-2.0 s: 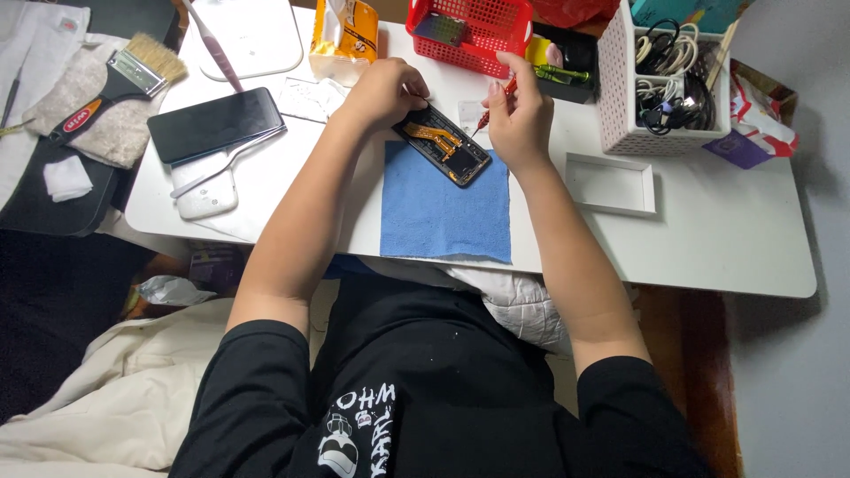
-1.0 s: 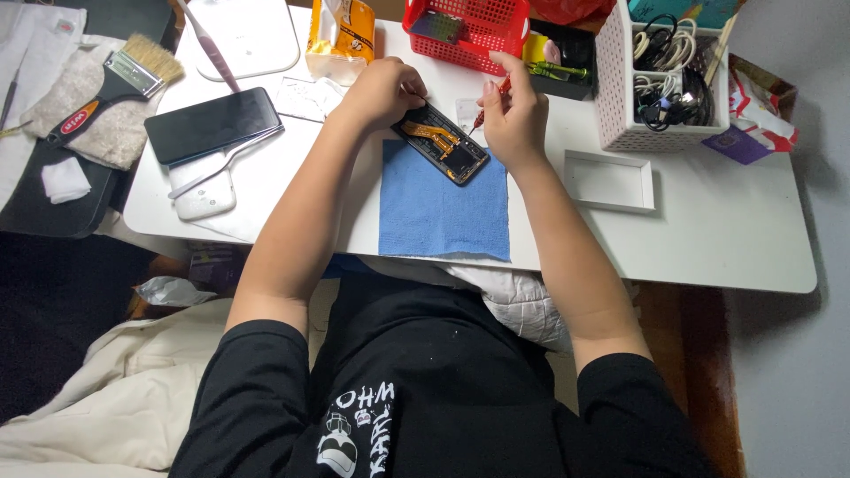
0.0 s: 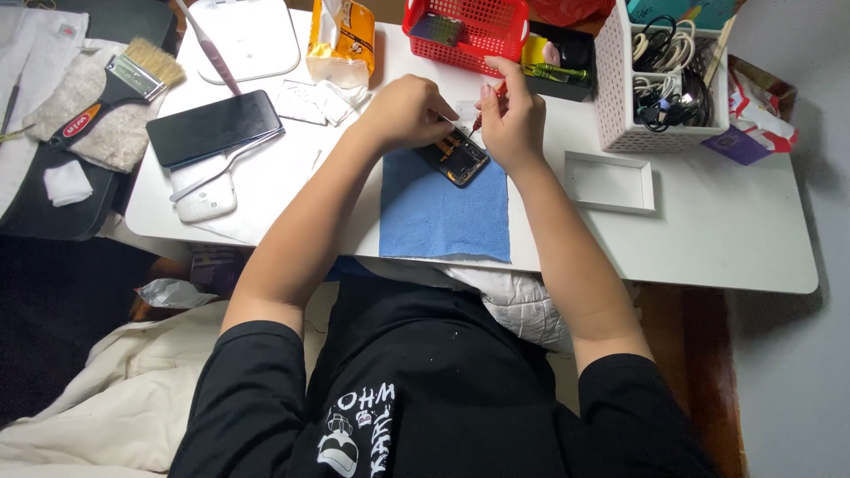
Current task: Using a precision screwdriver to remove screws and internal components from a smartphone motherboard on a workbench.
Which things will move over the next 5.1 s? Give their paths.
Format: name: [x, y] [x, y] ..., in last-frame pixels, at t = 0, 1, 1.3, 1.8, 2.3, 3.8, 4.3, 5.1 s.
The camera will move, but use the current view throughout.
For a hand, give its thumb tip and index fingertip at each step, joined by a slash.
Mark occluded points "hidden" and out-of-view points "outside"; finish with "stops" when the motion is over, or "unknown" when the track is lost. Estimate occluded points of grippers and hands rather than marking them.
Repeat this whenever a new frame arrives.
left hand: [446, 127]/[455, 120] [446, 136]/[465, 138] stops
right hand: [487, 87]/[486, 63] [494, 83]/[492, 60] [493, 83]/[495, 60] [494, 84]/[493, 62] [492, 83]/[493, 62] [479, 96]/[480, 48] [460, 106]/[472, 57] [460, 112]/[465, 57]

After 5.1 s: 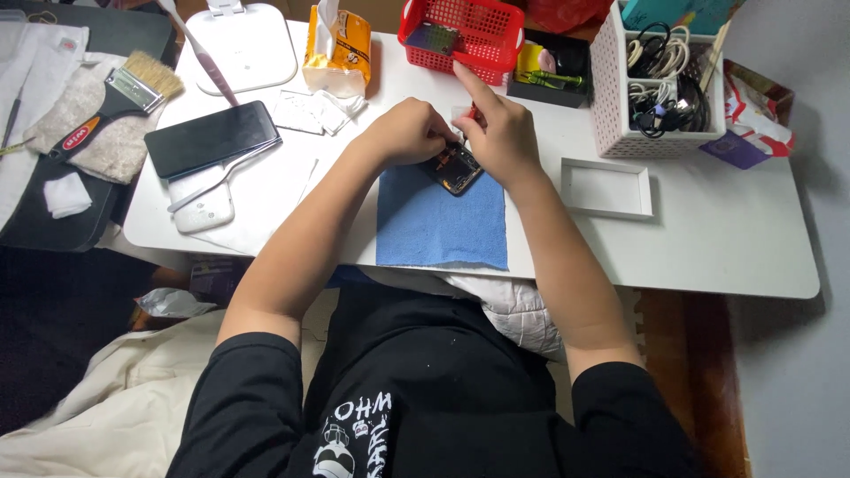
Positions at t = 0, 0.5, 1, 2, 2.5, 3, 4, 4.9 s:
red precision screwdriver: [473, 118] [476, 112] [474, 109] [479, 115] [492, 100] [488, 103] [490, 112] [464, 128]
opened smartphone with orange flex cables: [445, 161] [447, 159] [446, 159] [447, 160] [445, 157] [447, 158] [429, 144] [427, 147]
left hand: [438, 141]/[455, 144] [439, 142]/[457, 142] [439, 141]/[434, 144] [441, 141]/[456, 143] [439, 140]/[456, 141] [438, 140]/[455, 141] [420, 126]/[436, 128] [421, 125]/[435, 127]
right hand: [456, 120]/[459, 66] [451, 118]/[468, 62] [450, 119]/[461, 84] [459, 118]/[463, 64] [485, 95]/[495, 65] [475, 103]/[478, 75] [486, 98]/[486, 74] [455, 121]/[456, 100]

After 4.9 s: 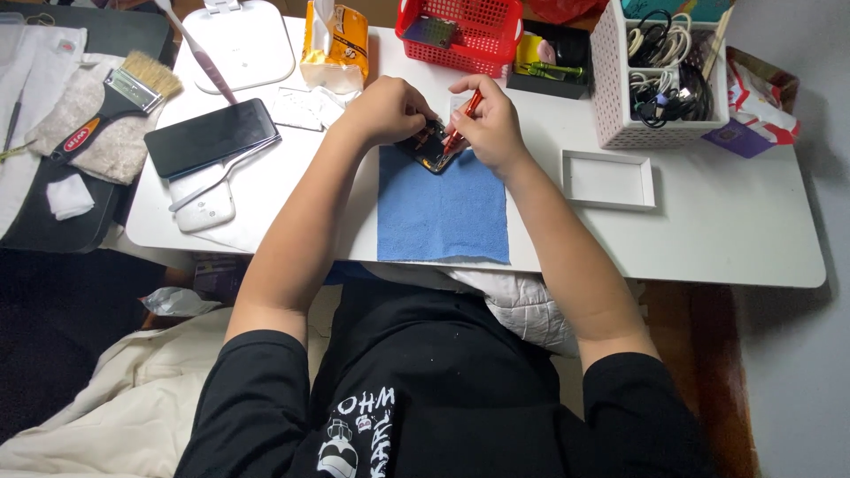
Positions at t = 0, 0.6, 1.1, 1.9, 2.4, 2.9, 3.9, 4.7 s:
red precision screwdriver: [462, 121] [462, 121] [454, 122] [439, 131] [442, 130] [442, 129] [445, 125] [457, 125]
left hand: [419, 119]/[433, 121] [418, 119]/[433, 122] [420, 120]/[434, 120] [424, 124]/[439, 123] [420, 120]/[408, 128] [416, 119]/[409, 126] [423, 119]/[409, 125] [425, 121]/[436, 115]
right hand: [452, 114]/[453, 93] [453, 114]/[452, 93] [438, 129]/[434, 95] [430, 141]/[411, 93] [421, 141]/[425, 91] [420, 140]/[426, 92] [437, 144]/[425, 74] [433, 132]/[435, 86]

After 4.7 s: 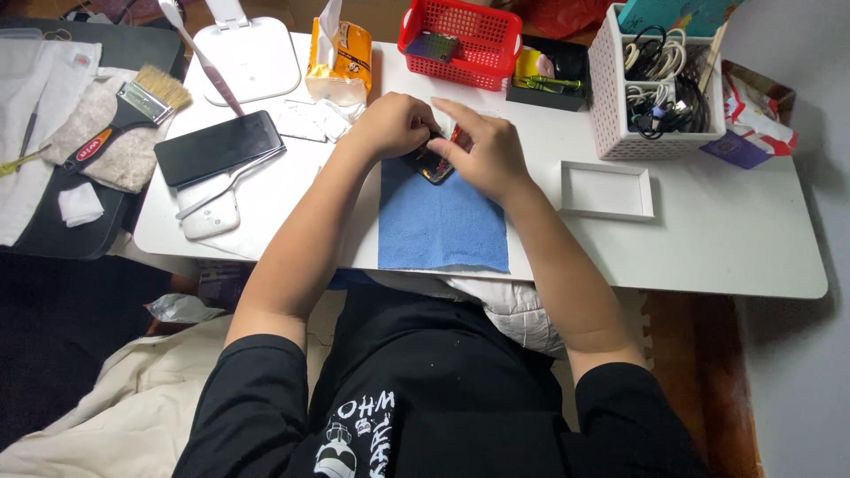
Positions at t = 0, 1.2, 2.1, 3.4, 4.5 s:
red precision screwdriver: [456, 137] [479, 113] [476, 120] [467, 126] [467, 128]
left hand: [425, 132]/[436, 127] [424, 130]/[434, 133] [423, 130]/[433, 132] [436, 145]/[435, 133] [434, 175]/[437, 133]
right hand: [432, 143]/[434, 99] [472, 100]/[478, 79] [459, 106]/[475, 70] [451, 110]/[464, 84] [450, 112]/[460, 87]

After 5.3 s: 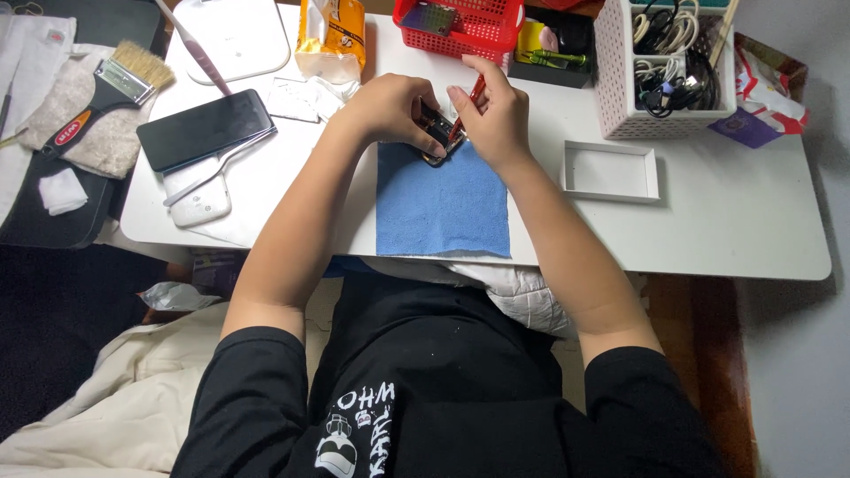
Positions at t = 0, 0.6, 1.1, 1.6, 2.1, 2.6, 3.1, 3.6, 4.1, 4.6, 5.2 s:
red precision screwdriver: [467, 109] [472, 106] [476, 99] [483, 94] [504, 77] [505, 69] [496, 81] [473, 93] [472, 94] [481, 88] [471, 99]
left hand: [441, 158]/[434, 111] [437, 152]/[434, 113] [438, 133]/[437, 114] [450, 145]/[451, 141] [458, 111]/[454, 111] [441, 60]/[443, 61] [438, 53]/[448, 58] [440, 53]/[444, 69] [441, 57]/[444, 70] [433, 41]/[453, 64] [432, 88]/[415, 90]
right hand: [450, 90]/[461, 61] [456, 85]/[467, 59] [462, 79]/[474, 54] [474, 68]/[489, 45] [501, 54]/[553, 17] [504, 54]/[483, 46] [485, 72]/[468, 56] [454, 93]/[451, 64] [453, 91]/[450, 64] [463, 84]/[464, 63] [450, 101]/[463, 120]

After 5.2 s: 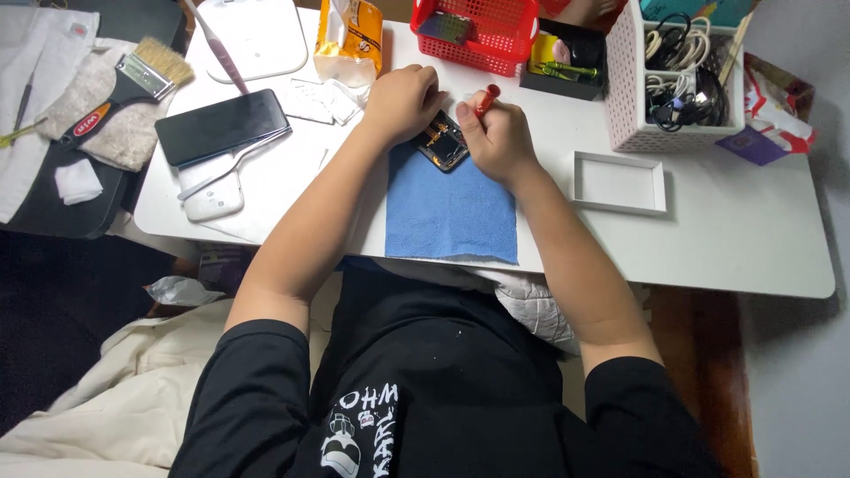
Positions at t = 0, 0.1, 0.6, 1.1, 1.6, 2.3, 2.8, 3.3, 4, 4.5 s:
red precision screwdriver: [483, 106] [480, 107] [471, 114] [470, 115] [465, 121] [466, 119] [467, 119] [470, 126] [455, 123] [457, 128]
right hand: [463, 107]/[475, 126] [460, 108]/[471, 127] [452, 116]/[466, 130] [451, 118]/[463, 134] [436, 128]/[457, 134] [454, 123]/[451, 83] [444, 125]/[452, 68] [439, 133]/[449, 83] [453, 128]/[446, 66] [450, 123]/[446, 80]

